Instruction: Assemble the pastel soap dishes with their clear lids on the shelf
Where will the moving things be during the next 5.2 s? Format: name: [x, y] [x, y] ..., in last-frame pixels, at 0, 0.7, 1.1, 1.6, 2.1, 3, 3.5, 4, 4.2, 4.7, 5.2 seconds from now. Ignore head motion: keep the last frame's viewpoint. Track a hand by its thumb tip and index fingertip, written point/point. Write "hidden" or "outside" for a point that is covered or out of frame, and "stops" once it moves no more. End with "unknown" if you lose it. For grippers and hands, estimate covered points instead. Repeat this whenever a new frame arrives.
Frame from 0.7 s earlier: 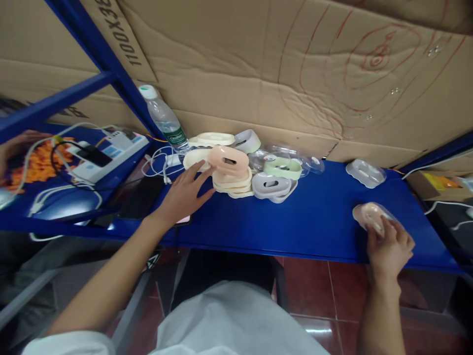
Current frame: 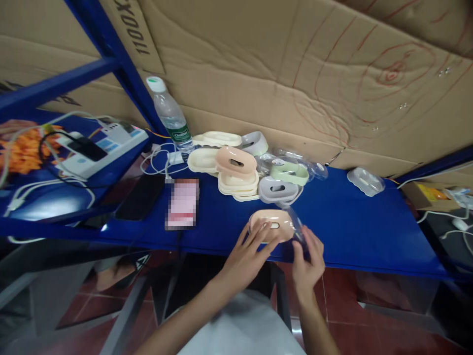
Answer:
pink slotted soap dish insert: [271, 226] [254, 226] [259, 225] [243, 174] [249, 154] [245, 156] stops
clear lid with sticker: [297, 229] [271, 181] hidden hidden hidden hidden hidden hidden hidden hidden hidden
cream soap dish base: [272, 240] [258, 243] [260, 246] [255, 232] [262, 227] [252, 134] stops
grey slotted soap dish insert: [366, 181] [366, 181] [366, 181] [366, 181] [366, 181] [366, 181] [358, 188] [292, 217] [263, 228] [242, 239] [241, 231]
clear lid with sticker: [367, 179] [367, 179] [367, 179] [367, 179] [367, 179] [367, 179] [360, 186] [298, 215] [291, 208] [284, 148] [281, 150]
cream soap dish base: hidden hidden hidden hidden hidden hidden hidden [279, 226] [253, 244] [236, 256] [235, 248]
left hand: [263, 250]/[280, 237] [248, 244]/[253, 239] [252, 241]/[258, 238] [234, 193]/[238, 184] [245, 172]/[250, 160] [221, 197]/[226, 184] [240, 230]/[250, 222] [280, 247]/[269, 207] [261, 245]/[266, 222] [242, 253]/[248, 233] [242, 243]/[249, 227]
right hand: [297, 241]/[302, 227] [271, 192]/[269, 177] [266, 243]/[277, 219] [257, 252]/[254, 239] [268, 245]/[264, 238] [274, 136]/[272, 130] [349, 188]/[366, 180] [293, 235]/[303, 205] [281, 225]/[289, 188] [278, 157]/[279, 142] [271, 216]/[266, 194]

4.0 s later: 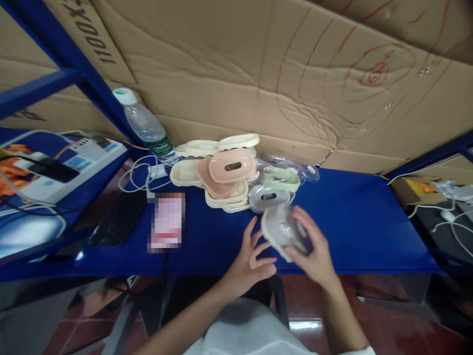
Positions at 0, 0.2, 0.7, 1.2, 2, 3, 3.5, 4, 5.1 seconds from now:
grey slotted soap dish insert: [284, 231] [253, 247] [233, 260] [233, 252] [294, 172] [273, 161] stops
clear lid with sticker: [290, 229] [281, 224] [272, 156] [267, 162] hidden hidden hidden hidden hidden
cream soap dish base: [272, 240] [244, 264] [228, 278] [226, 270] [225, 253] [249, 231] [278, 155] [275, 153] [275, 153]
left hand: [272, 268]/[260, 220] [251, 267]/[258, 237] [232, 278]/[240, 250] [232, 266]/[241, 243] [227, 270]/[224, 224] [195, 271]/[167, 223] [130, 241]/[122, 227] [144, 241]/[142, 229] [165, 203]/[174, 195]
right hand: [287, 249]/[295, 216] [273, 241]/[278, 201] [266, 166]/[267, 150] [262, 233]/[255, 209] [287, 195]/[289, 181] [251, 255]/[247, 243] [272, 162]/[276, 157] [289, 184]/[293, 172] [219, 250]/[214, 253]

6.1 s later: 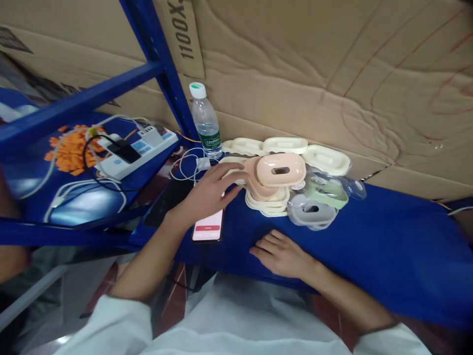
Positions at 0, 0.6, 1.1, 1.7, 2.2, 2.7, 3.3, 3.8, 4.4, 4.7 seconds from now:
pink slotted soap dish insert: [280, 170] [280, 173] [295, 199] [308, 260] [289, 258] [265, 255] [270, 255] [268, 261] stops
clear lid with sticker: hidden hidden hidden hidden hidden hidden [309, 203] [287, 271] [270, 268] [272, 269]
cream soap dish base: [285, 145] [285, 145] [285, 145] [287, 152] [262, 260] [259, 272] [267, 272] hidden hidden hidden
left hand: [239, 191]/[249, 182] [247, 189]/[257, 180] [247, 188]/[257, 177] [268, 173]/[272, 167] [250, 277]/[259, 265] [244, 272]/[254, 260] [254, 270]/[259, 262] [248, 274]/[252, 254] [252, 277]/[257, 246] [256, 279]/[260, 246]
right hand: [257, 255]/[251, 252] [288, 185]/[280, 174] [302, 228]/[292, 215] [306, 279]/[302, 271] [294, 275]/[288, 271] [268, 278]/[260, 267] [296, 208]/[290, 195] [303, 267]/[301, 273] [275, 282]/[278, 247] [277, 281]/[283, 246]

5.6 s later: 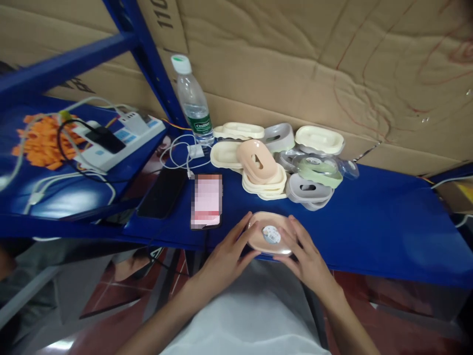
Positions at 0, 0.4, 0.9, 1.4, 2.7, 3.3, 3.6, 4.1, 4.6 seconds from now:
pink slotted soap dish insert: [257, 160] [257, 160] [257, 160] [257, 160] [297, 190] [297, 217] [273, 221] [262, 224] [265, 225]
pink slotted soap dish insert: [271, 234] [271, 234] [342, 224] [380, 200] stops
clear lid with sticker: [271, 234] [272, 234] [345, 223] [382, 197] stops
cream soap dish base: [242, 130] [242, 130] [242, 130] [242, 130] [244, 129] [264, 228] [261, 233] [259, 241] hidden
left hand: [256, 249]/[260, 221] [259, 248]/[264, 220] [232, 235]/[235, 237] [213, 226]/[219, 234] [233, 135]/[235, 128] [249, 243]/[258, 233] [249, 238]/[257, 217] [244, 220]/[250, 205] [245, 211]/[234, 218]
right hand: [280, 253]/[281, 228] [281, 250]/[282, 225] [348, 244]/[362, 224] [355, 229]/[363, 216] [306, 214]/[306, 206] [309, 239]/[306, 231] [287, 244]/[278, 230] [275, 248]/[270, 230] [319, 228]/[316, 232]

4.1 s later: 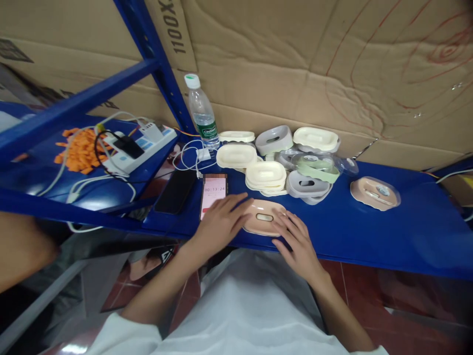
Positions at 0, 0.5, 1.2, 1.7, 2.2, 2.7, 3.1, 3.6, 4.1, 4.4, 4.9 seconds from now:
pink slotted soap dish insert: [263, 217] [266, 216] [266, 212] [266, 212] [296, 223] [349, 198] stops
clear lid with sticker: hidden hidden [305, 174] [266, 209] [299, 221] [351, 195] stops
grey slotted soap dish insert: [307, 184] [307, 184] [307, 184] [307, 184] [307, 184] [307, 184] [307, 183] [280, 212] [266, 218] stops
cream soap dish base: [265, 175] [265, 175] [265, 175] [265, 175] [265, 175] [265, 175] [270, 169] [257, 220] hidden hidden hidden
left hand: [247, 213]/[253, 200] [247, 203]/[238, 210] [258, 230]/[255, 206] [258, 231]/[253, 207] [258, 234]/[257, 218] [248, 227]/[260, 221] [258, 185]/[262, 180] [254, 238]/[257, 230] [253, 240]/[258, 223] [254, 237]/[259, 221] [258, 238]/[260, 225]
right hand: [276, 240]/[271, 222] [316, 218]/[314, 223] [305, 200]/[311, 180] [279, 235]/[270, 220] [309, 245]/[305, 229] [314, 204]/[312, 186] [305, 199]/[301, 189] [285, 230]/[277, 219] [269, 240]/[254, 231] [270, 237]/[258, 228] [325, 164]/[323, 151]

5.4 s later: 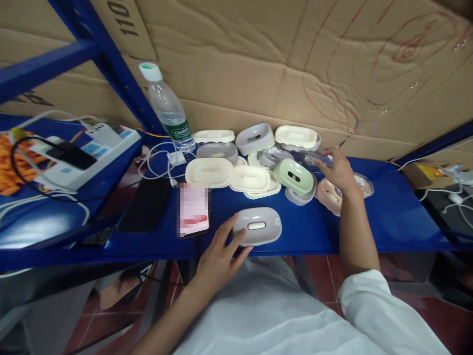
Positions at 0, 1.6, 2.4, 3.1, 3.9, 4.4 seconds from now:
clear lid with sticker: [316, 161] [327, 178] [257, 226] [259, 222] hidden hidden
cream soap dish base: [209, 173] [209, 173] [236, 162] stops
left hand: [246, 244]/[247, 231] [223, 209]/[225, 195] [227, 176]/[239, 171] [243, 246]/[245, 220] [201, 243]/[196, 224] [184, 224]/[173, 207]
right hand: [318, 159]/[323, 151] [298, 209]/[318, 169] [252, 244]/[246, 220] [264, 240]/[259, 214] unknown

